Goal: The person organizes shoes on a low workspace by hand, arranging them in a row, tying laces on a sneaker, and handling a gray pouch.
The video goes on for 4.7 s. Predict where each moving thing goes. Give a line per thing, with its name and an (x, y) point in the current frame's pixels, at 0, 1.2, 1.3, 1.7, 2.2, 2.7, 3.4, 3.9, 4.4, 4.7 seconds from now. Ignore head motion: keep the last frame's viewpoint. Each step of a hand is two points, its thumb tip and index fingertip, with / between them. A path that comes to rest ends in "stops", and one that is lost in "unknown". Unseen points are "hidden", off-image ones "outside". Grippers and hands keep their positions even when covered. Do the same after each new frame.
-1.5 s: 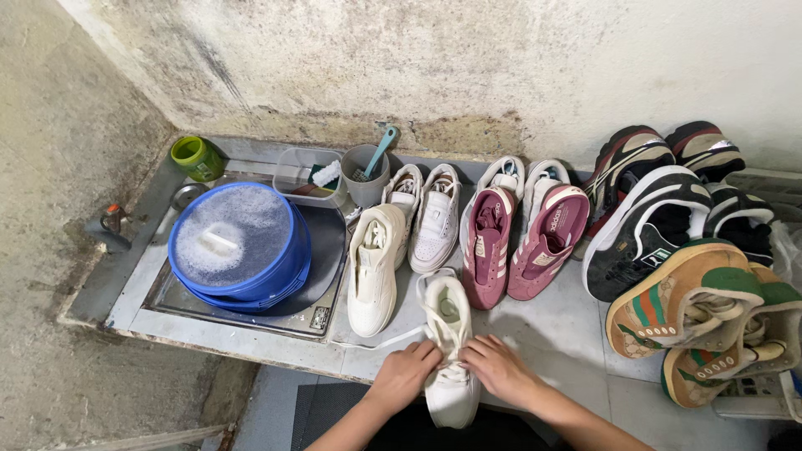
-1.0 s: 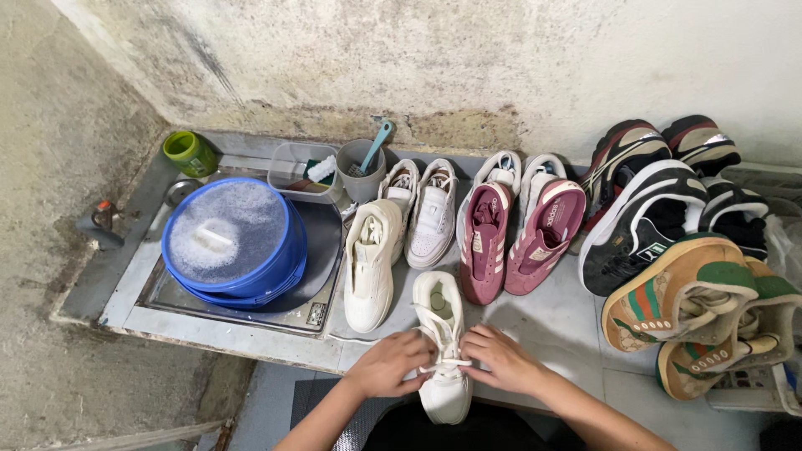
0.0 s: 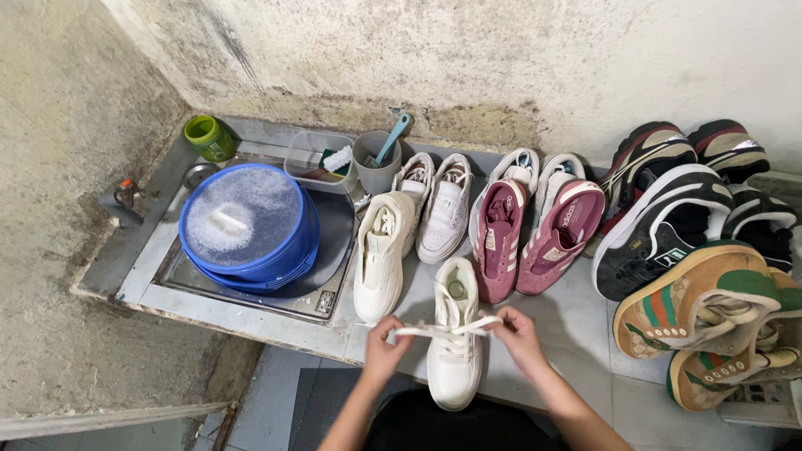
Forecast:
cream white sneaker: (455, 336) (455, 336) (455, 336) (455, 336) (455, 336) (450, 319) (449, 326) stops
white shoelace: (451, 331) (448, 335) (451, 324) (447, 327) (454, 275) (447, 329) (449, 337) (450, 337) (452, 347) (451, 345)
left hand: (407, 330)/(400, 335) (346, 336)/(344, 342) (349, 329)/(347, 340) (323, 320)/(330, 322) (448, 226)/(439, 210) (432, 338)/(430, 320) (437, 347)/(433, 335) (439, 351)/(435, 341) (436, 359)/(432, 348) (423, 354)/(412, 347)
right hand: (492, 324)/(494, 327) (543, 306)/(541, 315) (547, 299)/(539, 318) (580, 317)/(578, 321) (492, 229)/(501, 211) (455, 338)/(459, 326) (461, 353)/(465, 347) (467, 357)/(470, 347) (472, 364)/(476, 352) (480, 354)/(488, 350)

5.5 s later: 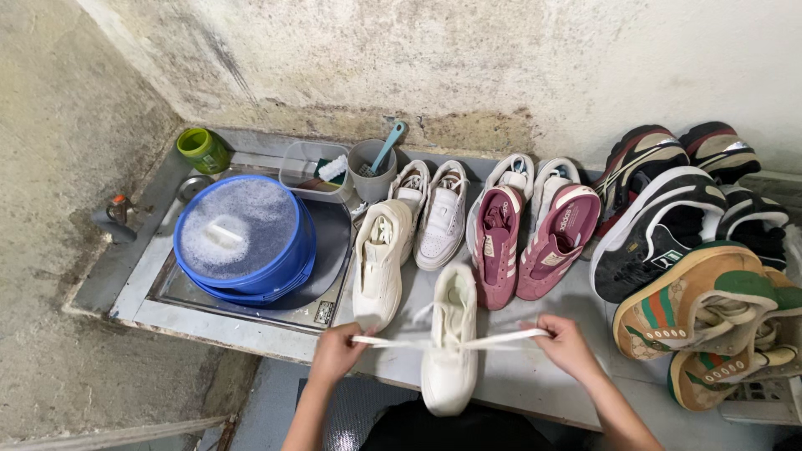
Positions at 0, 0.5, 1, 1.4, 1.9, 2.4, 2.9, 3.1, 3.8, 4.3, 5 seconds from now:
white shoelace: (451, 346) (445, 345) (436, 353) (448, 322) (438, 350) (461, 353) (468, 345) (468, 345) (461, 375) (453, 371) (454, 359)
left hand: (380, 334)/(381, 338) (343, 331)/(347, 338) (301, 335)/(306, 339) (424, 242)/(418, 221) (427, 360)/(423, 338) (444, 365)/(444, 359) (441, 377)/(453, 362) (443, 379)/(452, 358) (449, 394)/(442, 376) (432, 381)/(421, 374) (415, 362)/(409, 365)
right hand: (519, 333)/(518, 336) (547, 322)/(548, 350) (589, 342)/(599, 348) (496, 257)/(505, 235) (445, 361)/(450, 350) (467, 370)/(473, 364) (475, 372)/(472, 357) (475, 377)/(472, 362) (478, 390)/(477, 378) (467, 379)/(474, 370) (492, 359)/(500, 360)

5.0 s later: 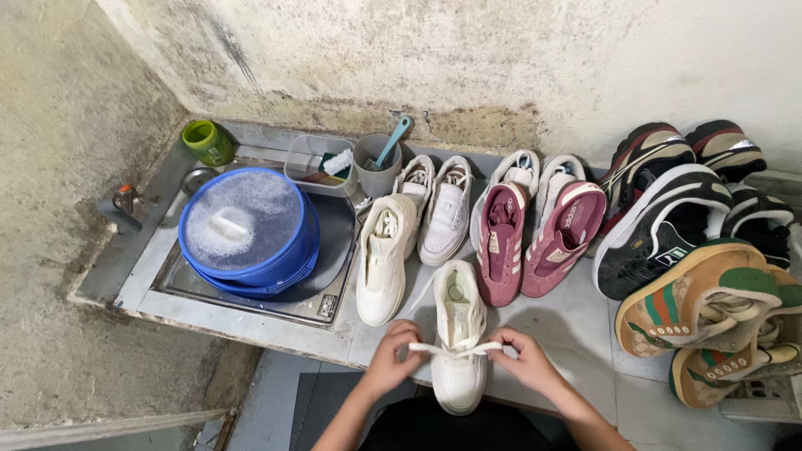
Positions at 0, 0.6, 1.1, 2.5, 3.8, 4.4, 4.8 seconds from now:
cream white sneaker: (459, 338) (459, 338) (459, 338) (459, 338) (472, 329) (474, 328) (467, 331)
white shoelace: (456, 352) (450, 336) (457, 341) (480, 341) (493, 335) (489, 346) (508, 335)
left hand: (418, 354)/(411, 357) (371, 325)/(367, 336) (360, 326)/(344, 341) (421, 309)/(428, 281) (461, 332)/(464, 321) (468, 347)/(479, 342) (456, 307)/(468, 295)
right hand: (494, 353)/(502, 355) (515, 328)/(512, 331) (532, 319)/(538, 332) (548, 277)/(562, 312) (544, 322)/(547, 310) (501, 350)/(497, 353) (557, 299)/(548, 300)

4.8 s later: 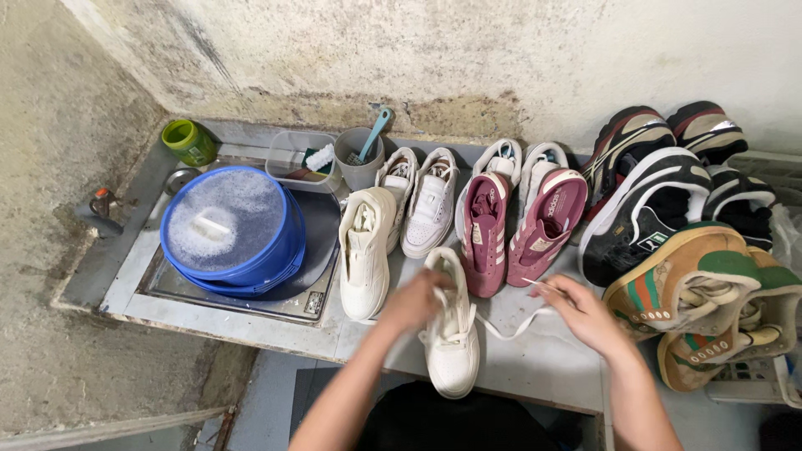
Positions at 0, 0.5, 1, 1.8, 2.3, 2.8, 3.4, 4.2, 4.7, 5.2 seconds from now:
cream white sneaker: (451, 326) (451, 319) (445, 313) (568, 184) (534, 205) (518, 218) (528, 226) (512, 211) (542, 252) (482, 252)
white shoelace: (491, 328) (458, 332) (467, 319) (271, 269) (424, 279) (448, 234) (443, 268) (456, 229) (418, 294) (355, 268)
left hand: (440, 302)/(452, 289) (454, 354)/(450, 342) (449, 354)/(439, 341) (40, 319)/(59, 310) (374, 242)/(361, 250) (454, 284)/(425, 252) (449, 274)/(438, 275) (485, 263)/(455, 242) (408, 295)/(411, 306) (319, 222)/(320, 254)
right hand: (540, 291)/(531, 292) (452, 274)/(454, 246) (452, 254)/(442, 243) (662, 124)/(653, 108) (630, 121)/(618, 104) (590, 142)/(576, 131) (593, 136)/(579, 123) (583, 148)/(573, 136) (625, 155)/(608, 137) (582, 183)/(554, 167)

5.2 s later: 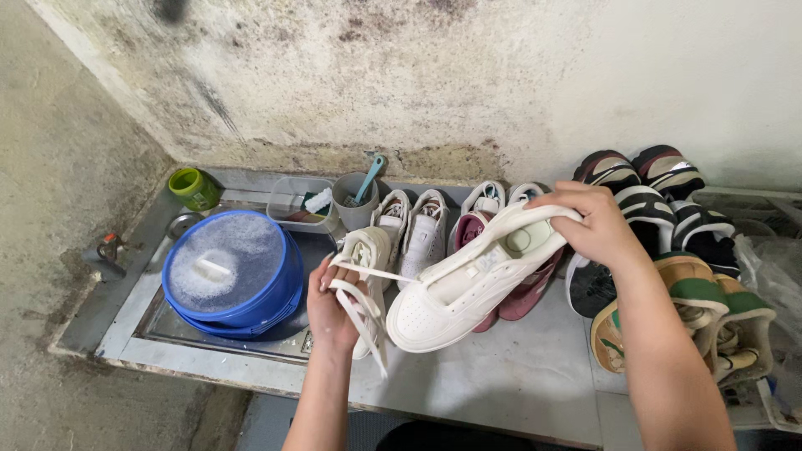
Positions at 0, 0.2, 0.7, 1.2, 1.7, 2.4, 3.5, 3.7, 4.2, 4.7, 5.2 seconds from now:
cream white sneaker: (474, 282) (547, 366) (442, 336) (428, 331) (429, 317) (432, 326) (429, 318) (428, 319) (427, 323) (430, 326) (415, 333)
white shoelace: (357, 301) (332, 258) (393, 276) (423, 277) (470, 277) (422, 277) (429, 281) (429, 281) (429, 281) (437, 288) (407, 294)
cream white sneaker: (366, 282) (366, 282) (366, 282) (366, 282) (366, 282) (366, 282) (366, 282) (366, 282) (366, 282) (332, 248) (332, 325)
left hand: (324, 259)/(324, 288) (277, 217)/(287, 241) (365, 203)/(373, 222) (443, 225)/(452, 235) (444, 276)/(427, 250) (428, 320)/(428, 306) (433, 314)/(424, 278) (425, 308)/(416, 276) (415, 289)/(416, 285) (376, 278)/(362, 261) (332, 320)/(325, 335)
right hand: (556, 218)/(532, 204) (515, 275)/(496, 275) (443, 271)/(432, 260) (423, 310)/(435, 239) (500, 244)/(489, 250) (428, 288)/(425, 277) (443, 305)/(444, 291) (445, 310)/(449, 288) (440, 318)/(443, 295) (451, 323)/(454, 299) (429, 325)/(425, 303)

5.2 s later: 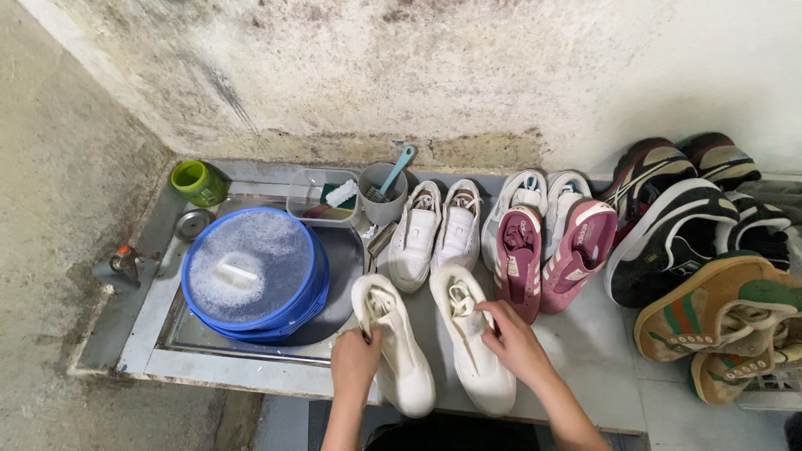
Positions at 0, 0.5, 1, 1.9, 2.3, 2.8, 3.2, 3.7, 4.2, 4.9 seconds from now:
cream white sneaker: (472, 341) (449, 339) (439, 328) stops
white shoelace: (459, 298) (421, 310) (410, 307) stops
cream white sneaker: (393, 345) (405, 368) (412, 367) (415, 351) stops
pink Adidas sneaker: (519, 261) (519, 261) (519, 261) (556, 332) (552, 366) (549, 365) (540, 355) (543, 355) (557, 348) (557, 348)
pink Adidas sneaker: (576, 254) (576, 254) (576, 254) (607, 319) (611, 360) (604, 357) (581, 341) (586, 340) (608, 338) (608, 338)
tan and green sneaker: (710, 307) (710, 307) (710, 307) (710, 307) (710, 307) (710, 307) (710, 307) (710, 307) (710, 307) (710, 409)
tan and green sneaker: (744, 361) (744, 361) (744, 361) (744, 361) (744, 361) (744, 361) (744, 361) (744, 361) (744, 361) (764, 446)
left hand: (377, 327)/(368, 341) (381, 350)/(380, 375) (379, 340)/(375, 365) (568, 320)/(549, 307) (571, 341)/(553, 334) (554, 342)/(530, 330) (537, 328)/(524, 314) (544, 321)/(530, 298) (605, 310)/(595, 303) (774, 386)/(747, 399)
right hand: (484, 330)/(478, 307) (452, 330)/(436, 311) (462, 311)/(460, 288) (614, 341)/(617, 323) (606, 351)/(623, 338) (583, 346)/(608, 330) (558, 316)/(570, 307) (578, 349)/(607, 328) (795, 398)/outside outside

